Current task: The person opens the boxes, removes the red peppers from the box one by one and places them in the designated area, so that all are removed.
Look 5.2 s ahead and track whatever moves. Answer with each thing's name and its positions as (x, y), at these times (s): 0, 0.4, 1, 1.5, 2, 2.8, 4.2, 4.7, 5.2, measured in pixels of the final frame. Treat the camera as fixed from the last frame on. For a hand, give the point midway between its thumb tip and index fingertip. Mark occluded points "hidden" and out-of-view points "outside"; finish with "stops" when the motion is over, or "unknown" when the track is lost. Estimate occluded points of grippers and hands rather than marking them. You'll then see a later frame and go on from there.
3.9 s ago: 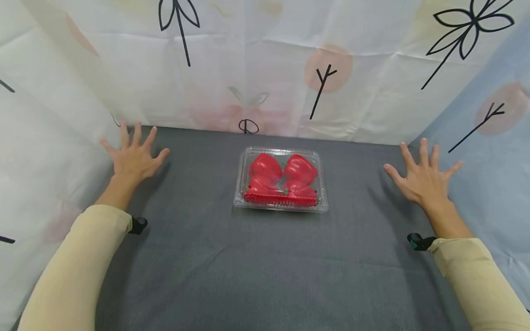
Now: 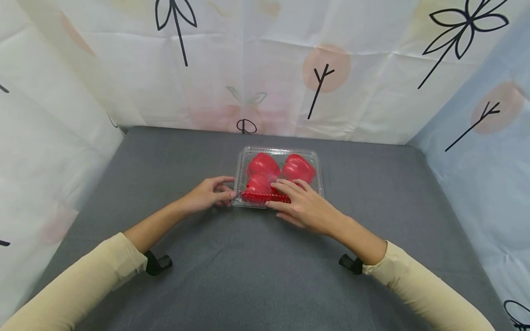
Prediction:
right hand: (272, 212) (267, 213) (260, 210) (259, 208) (256, 208) (253, 206) (254, 205) (266, 197) (287, 193)

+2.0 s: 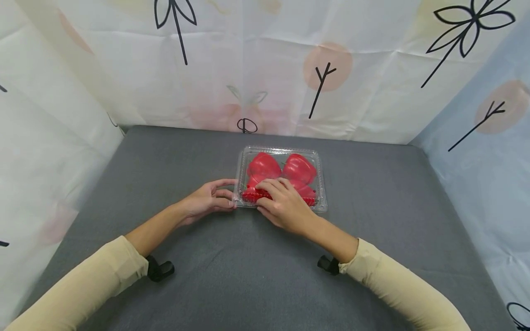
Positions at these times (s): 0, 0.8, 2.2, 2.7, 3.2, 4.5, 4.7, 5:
right hand: (256, 209) (253, 207) (254, 205) (267, 197) (288, 194) (310, 189) (312, 188) (316, 186)

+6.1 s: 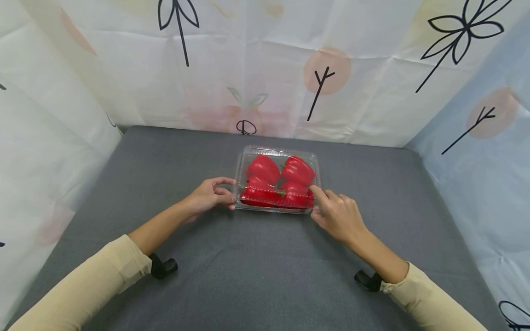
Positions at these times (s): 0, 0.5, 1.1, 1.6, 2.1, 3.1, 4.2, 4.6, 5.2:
clear plastic clamshell box: (278, 181) (279, 182) (279, 186) (280, 187) (279, 189) stops
red bell pepper: (296, 196) (296, 196) (296, 196) (296, 196) (296, 196) (296, 196) (296, 196) (296, 196) (297, 209)
left hand: (234, 191) (234, 193) (235, 198) (235, 200) (234, 203) stops
right hand: (315, 199) (321, 190) (333, 164) (337, 143) (328, 141) (317, 157) (304, 196) (298, 205) (295, 211)

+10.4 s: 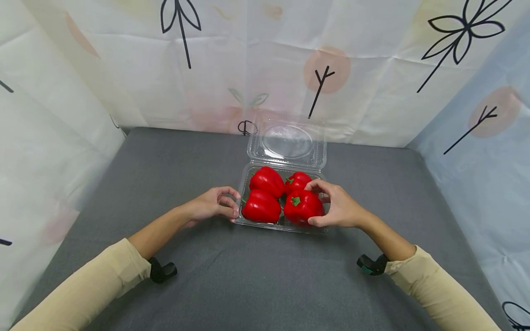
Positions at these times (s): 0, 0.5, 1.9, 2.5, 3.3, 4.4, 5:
red bell pepper: (304, 208) (317, 189) (375, 179) stops
right hand: (306, 205) (322, 185) (380, 172) (380, 175) (380, 176) (318, 178) (303, 184)

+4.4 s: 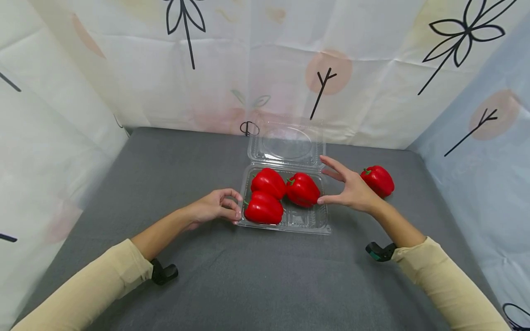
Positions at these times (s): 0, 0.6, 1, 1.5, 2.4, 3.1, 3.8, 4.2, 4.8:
red bell pepper: (303, 190) (303, 190) (303, 189) (303, 189) (313, 182) (336, 179) (351, 179) (353, 184) (352, 189)
right hand: (320, 179) (305, 184) (303, 184) (301, 184) (311, 175) (337, 171) (355, 171) (357, 177) (354, 186)

